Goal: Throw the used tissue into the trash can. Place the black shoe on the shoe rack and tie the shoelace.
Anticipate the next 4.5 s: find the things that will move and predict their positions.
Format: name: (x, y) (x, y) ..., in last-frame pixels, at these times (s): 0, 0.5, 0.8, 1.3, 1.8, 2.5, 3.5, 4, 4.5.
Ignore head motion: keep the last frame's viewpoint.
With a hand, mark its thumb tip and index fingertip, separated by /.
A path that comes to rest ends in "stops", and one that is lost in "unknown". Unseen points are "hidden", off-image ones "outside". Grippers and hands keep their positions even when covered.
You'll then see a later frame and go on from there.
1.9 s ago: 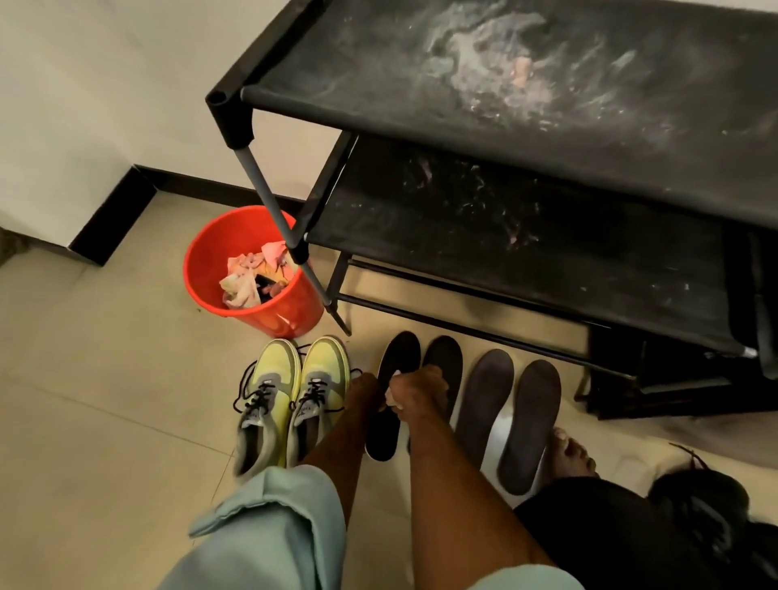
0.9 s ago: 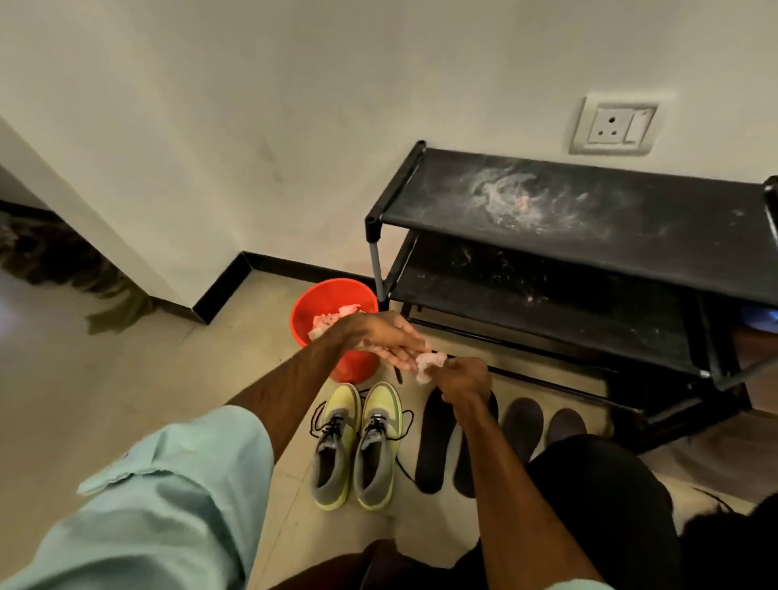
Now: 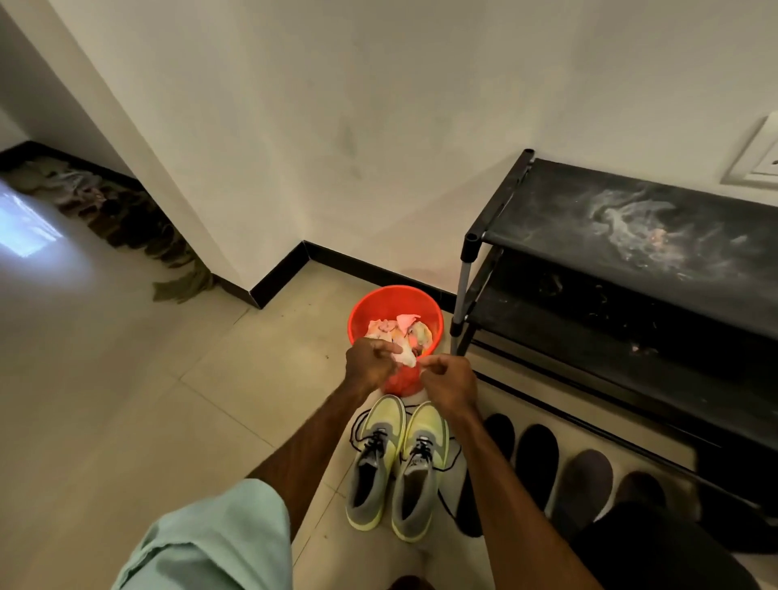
left hand: (392, 368)/(399, 355) (406, 359)/(403, 362) (402, 363)/(402, 358) (433, 350)/(438, 351) (773, 408)/(763, 415) outside outside outside outside
right hand: (423, 374)/(414, 363) (427, 372)/(419, 363) (431, 371)/(424, 362) (456, 366)/(446, 359) (752, 447)/(746, 449) outside outside outside outside

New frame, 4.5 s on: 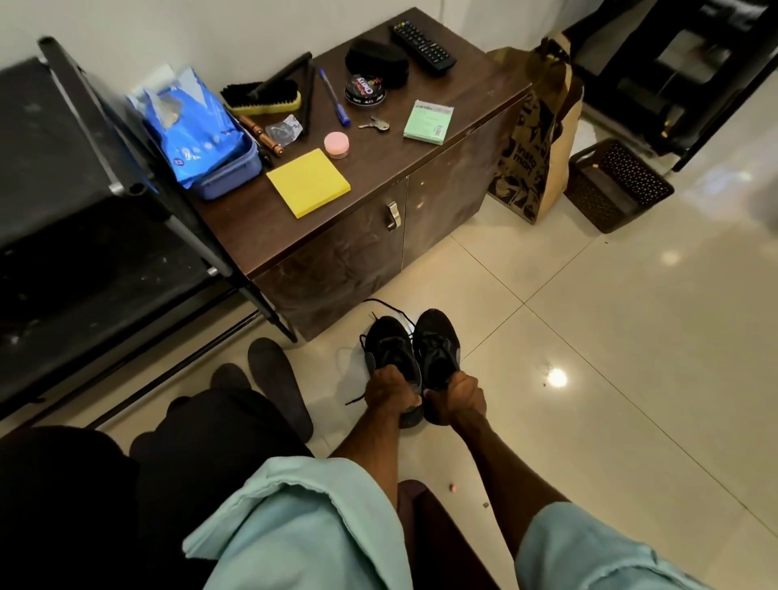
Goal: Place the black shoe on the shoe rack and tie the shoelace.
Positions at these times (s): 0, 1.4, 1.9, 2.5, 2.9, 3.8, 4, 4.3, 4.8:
black sneaker (left shoe of the pair): (391, 362) outside hidden outside outside outside outside stops
black sneaker (right shoe of the pair): (436, 360) (277, 414) hidden outside outside outside outside outside outside
left hand: (424, 397)/(392, 375) (101, 390)/(38, 292) unknown
right hand: (423, 391)/(450, 384) (255, 348)/(340, 246) unknown

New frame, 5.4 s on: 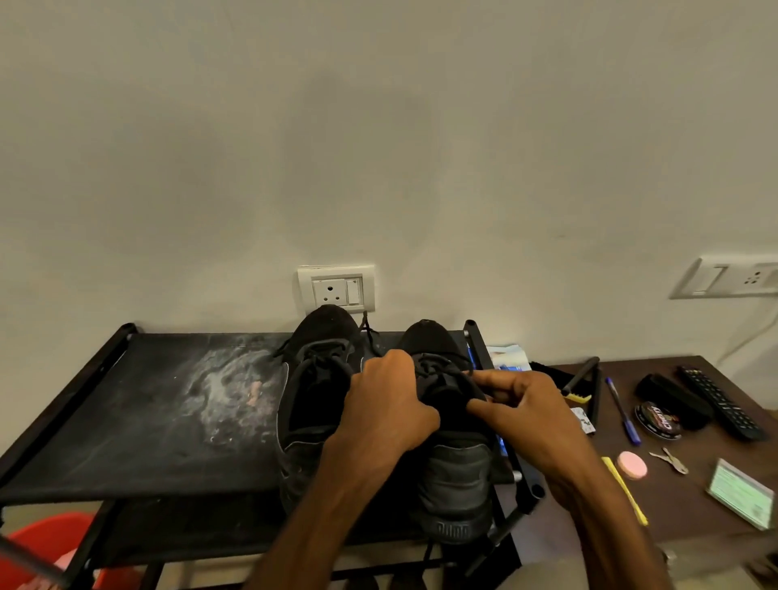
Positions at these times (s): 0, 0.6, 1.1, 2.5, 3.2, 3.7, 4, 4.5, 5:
left hand: (420, 404)/(411, 393) (406, 386)/(402, 389) (425, 372)/(410, 371) (399, 267)/(399, 241) (391, 323)/(386, 310) (441, 351)/(438, 341) (424, 328)/(422, 350) (430, 304)/(466, 281) (455, 386)/(445, 345)
right hand: (470, 406)/(456, 379) (477, 405)/(457, 381) (454, 388)/(455, 376) (469, 351)/(452, 342) (460, 354)/(437, 336) (464, 312)/(447, 323) (475, 317)/(460, 327) (442, 330)/(438, 296) (516, 333)/(490, 328)

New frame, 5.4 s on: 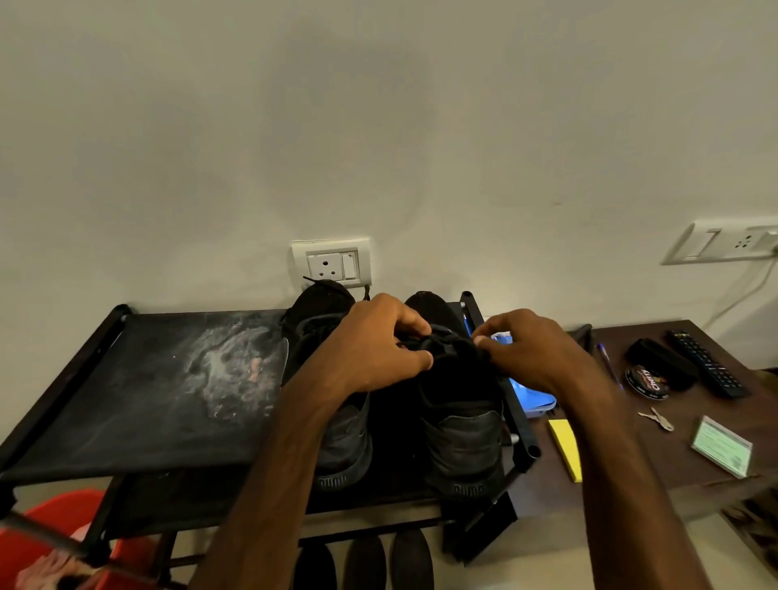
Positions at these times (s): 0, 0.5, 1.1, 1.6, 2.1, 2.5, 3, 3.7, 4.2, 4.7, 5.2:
left hand: (431, 353)/(435, 327) (432, 345)/(434, 334) (433, 346)/(430, 335) (427, 334)/(441, 332) (430, 329)/(437, 335) (433, 330)/(437, 335) (419, 329)/(423, 325) (417, 329)/(436, 330) (411, 326)/(418, 333) (421, 316)/(432, 309) (411, 312)/(414, 319)
right hand: (478, 338)/(474, 345) (462, 358)/(441, 341) (471, 348)/(458, 339) (461, 339)/(452, 341) (444, 346)/(440, 350) (472, 333)/(456, 343) (457, 340)/(443, 336) (461, 340)/(442, 330) (457, 339)/(443, 334) (456, 328)/(451, 331) (456, 326)/(449, 329)

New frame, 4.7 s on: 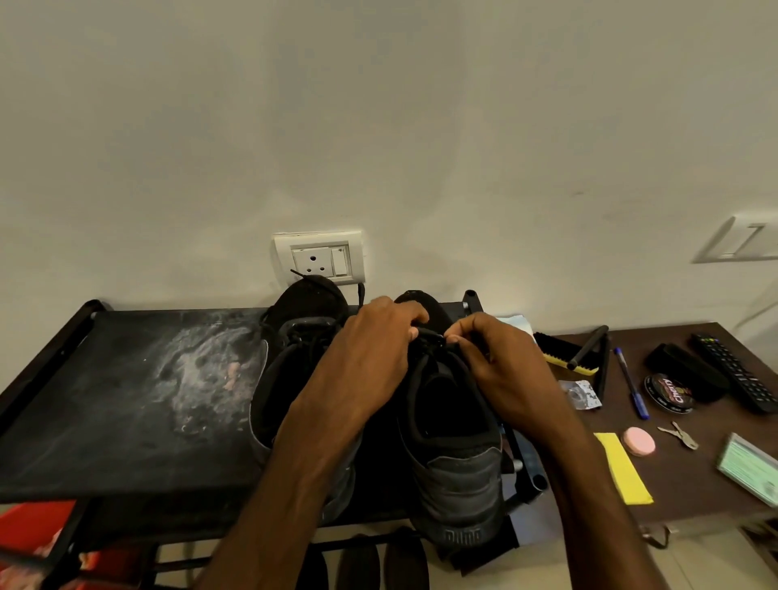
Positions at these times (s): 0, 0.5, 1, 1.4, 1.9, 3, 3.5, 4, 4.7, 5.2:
left hand: (415, 323)/(427, 314) (404, 317)/(407, 325) (417, 311)/(415, 317) (434, 367)/(420, 341) (409, 356)/(404, 347) (418, 367)/(414, 329) (416, 371)/(421, 349) (423, 353)/(426, 346) (426, 354)/(420, 347) (428, 339)/(420, 332)
right hand: (455, 337)/(449, 340) (455, 334)/(447, 337) (463, 318)/(443, 331) (465, 381)/(442, 347) (451, 360)/(455, 339) (452, 383)/(445, 362) (449, 344)/(453, 351) (447, 402)/(456, 356) (464, 343)/(475, 335) (451, 350)/(461, 351)

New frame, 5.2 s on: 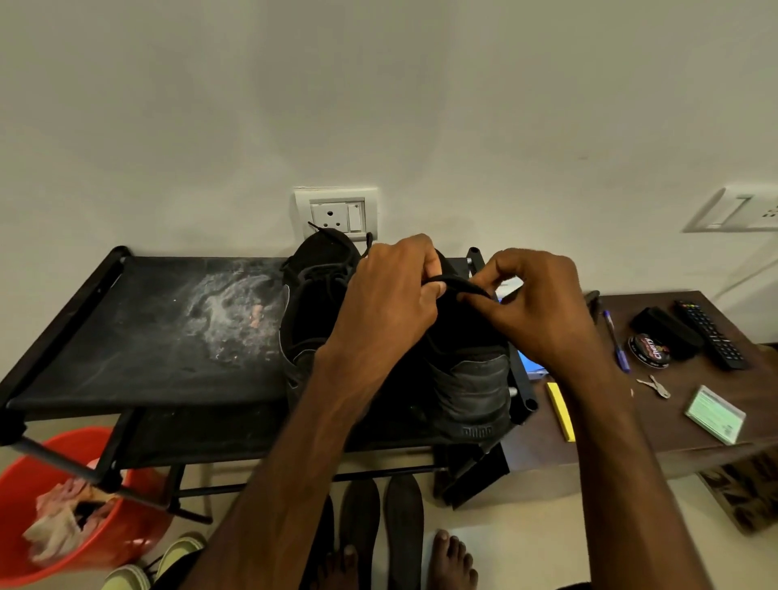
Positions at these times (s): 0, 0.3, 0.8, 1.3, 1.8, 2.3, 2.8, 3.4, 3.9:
black sneaker (right shoe of the pair): (464, 343) (471, 350) (463, 343) (449, 339) (458, 338) (461, 338) (459, 338) stops
left hand: (444, 283)/(437, 276) (459, 310)/(445, 282) (435, 290)/(436, 284) (441, 285)/(435, 278) (442, 274)/(434, 272) (452, 278)/(437, 271) (444, 274)/(433, 274) (463, 284)/(427, 273) (414, 285)/(423, 290)
right hand: (464, 294)/(474, 293) (467, 285)/(478, 285) (462, 327)/(458, 290) (473, 280)/(482, 278) (479, 267)/(483, 266) (473, 282)/(477, 280) (471, 276)/(471, 276) (467, 294)/(474, 275) (509, 303)/(477, 288)

